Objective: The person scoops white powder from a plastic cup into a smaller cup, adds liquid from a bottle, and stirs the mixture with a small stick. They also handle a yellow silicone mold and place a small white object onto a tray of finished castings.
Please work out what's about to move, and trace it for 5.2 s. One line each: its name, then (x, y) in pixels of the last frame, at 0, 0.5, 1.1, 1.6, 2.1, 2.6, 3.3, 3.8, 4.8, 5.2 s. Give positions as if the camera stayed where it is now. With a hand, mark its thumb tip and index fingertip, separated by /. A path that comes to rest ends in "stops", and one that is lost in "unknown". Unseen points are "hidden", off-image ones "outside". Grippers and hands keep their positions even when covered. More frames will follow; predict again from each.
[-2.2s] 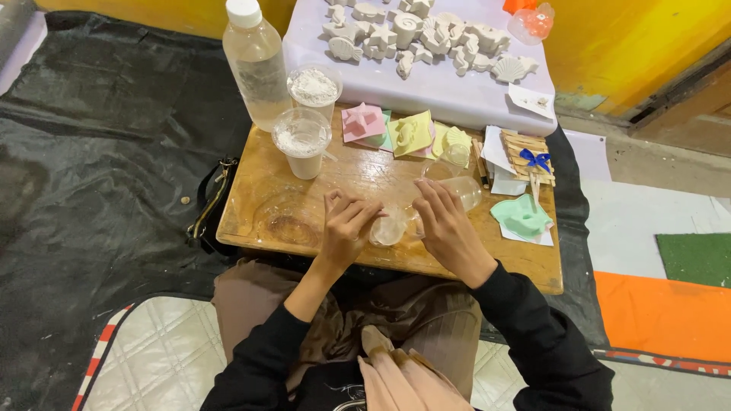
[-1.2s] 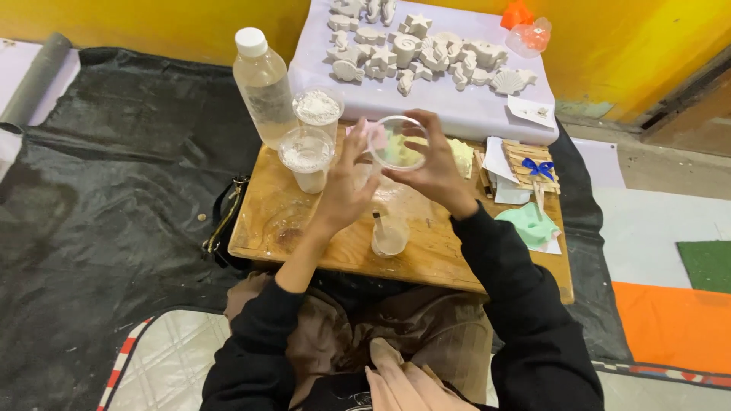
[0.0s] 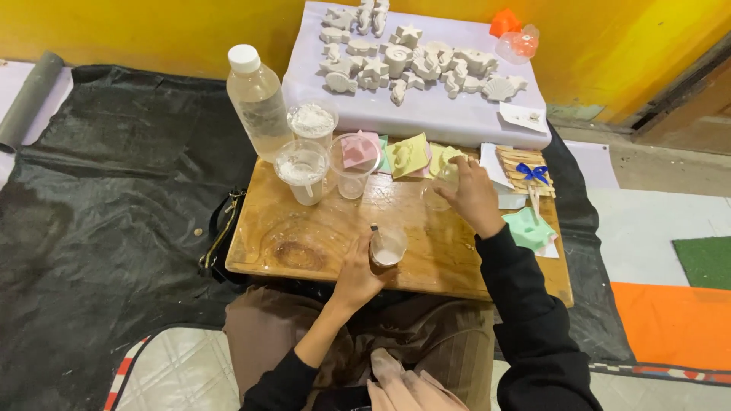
small clear glass jar: (442, 186) (387, 182) stops
small mixing cup of plaster: (387, 249) (388, 247) (398, 253) stops
small stirring stick: (377, 235) (377, 235) (396, 244) (418, 242) (409, 246) (413, 249) (413, 251) (419, 248) (422, 244) (409, 243)
left hand: (397, 271)/(380, 231) (398, 267)/(383, 242) (411, 279)/(396, 241) (404, 267)/(400, 240) (404, 266)/(400, 240) (405, 271)/(396, 240) (407, 271)/(395, 241) (407, 276)/(396, 240) (401, 275)/(397, 238) (408, 278)/(399, 240)
right hand: (438, 193)/(450, 165) (379, 186)/(395, 154) (387, 253)/(383, 235) (415, 245)/(415, 245) (404, 243)/(403, 247) (408, 247)/(409, 252) (406, 248)/(409, 255) (415, 245)/(417, 252) (417, 239)/(419, 247) (406, 238)/(407, 246)

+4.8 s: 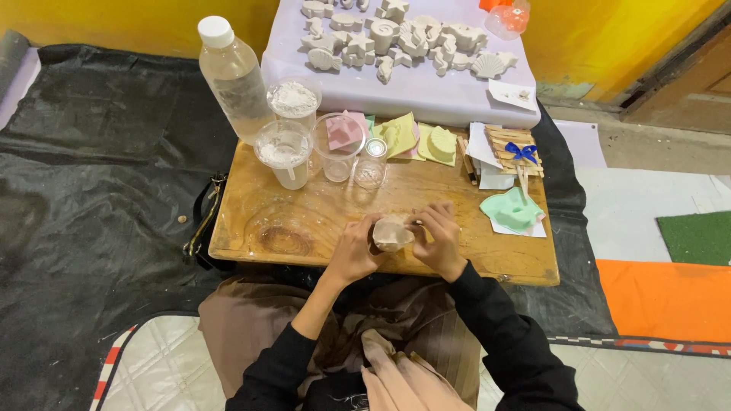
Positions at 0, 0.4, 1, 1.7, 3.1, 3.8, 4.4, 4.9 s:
small stirring stick: (410, 225) (397, 224) (401, 220) (401, 222) (397, 226) (396, 222) (399, 226) (405, 227)

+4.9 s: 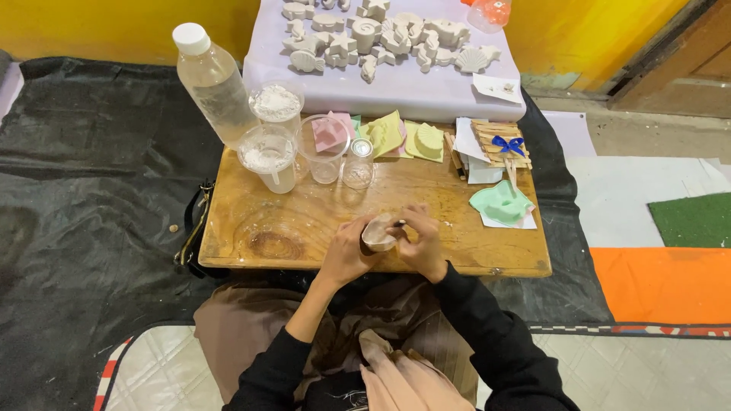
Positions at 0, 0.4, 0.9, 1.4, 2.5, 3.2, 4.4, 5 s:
small stirring stick: (393, 226) (400, 226) (396, 222) (393, 215) (398, 211) (380, 209) (384, 210) (389, 213)
right hand: (385, 224)/(390, 231) (395, 222)/(399, 228) (391, 219)/(393, 224) (399, 207)/(396, 217) (396, 203)/(396, 211) (372, 201)/(375, 210) (380, 197)/(378, 212) (383, 201)/(380, 214)

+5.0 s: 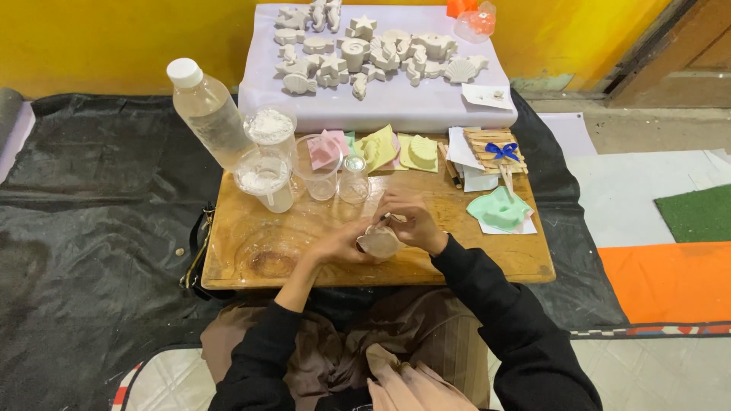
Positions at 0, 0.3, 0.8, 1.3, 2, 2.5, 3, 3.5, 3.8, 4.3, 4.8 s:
small stirring stick: (380, 224) (392, 226) (387, 233) (387, 228) (395, 231) (383, 234) (385, 238) (390, 238) (385, 227) (388, 219) (389, 225)
right hand: (374, 212)/(372, 225) (393, 218)/(393, 227) (380, 224)/(378, 237) (386, 219)/(385, 229) (390, 226)/(392, 235) (376, 232)/(376, 236) (378, 237)/(378, 242) (386, 234)/(390, 240) (382, 221)/(381, 227) (381, 214)/(383, 222) (384, 220)/(387, 227)

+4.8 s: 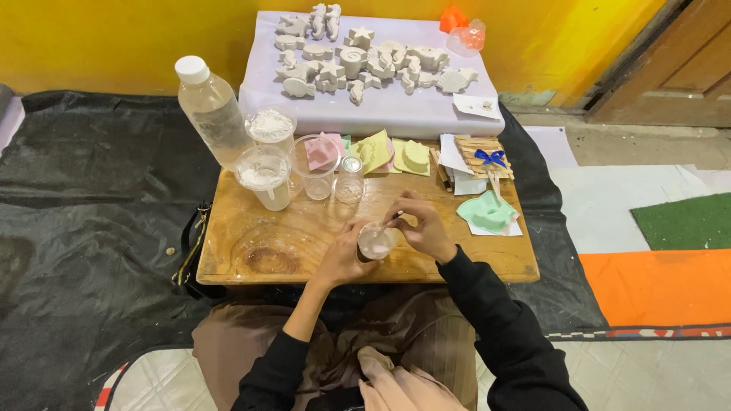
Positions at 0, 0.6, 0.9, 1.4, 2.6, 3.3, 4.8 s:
right hand: (383, 219)/(385, 225) (376, 208)/(378, 213) (395, 208)/(398, 216) (387, 224)/(389, 226) (380, 232)/(382, 235) (388, 229)/(391, 233) (389, 232)/(390, 234)

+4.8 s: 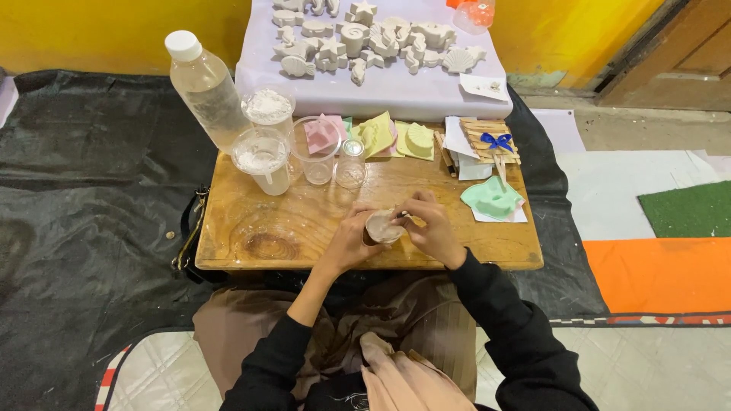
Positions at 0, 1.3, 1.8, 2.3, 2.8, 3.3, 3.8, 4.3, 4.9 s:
small stirring stick: (397, 217) (404, 222) (412, 217) (411, 219) (414, 216) (394, 223) (402, 220) (391, 218) (400, 218)
right hand: (391, 218)/(392, 220) (401, 216)/(397, 221) (417, 204)/(411, 213) (417, 210)/(412, 214) (422, 206)/(418, 210) (394, 221)/(390, 224) (399, 222)/(399, 223) (390, 214)/(387, 220) (394, 218)/(398, 223)

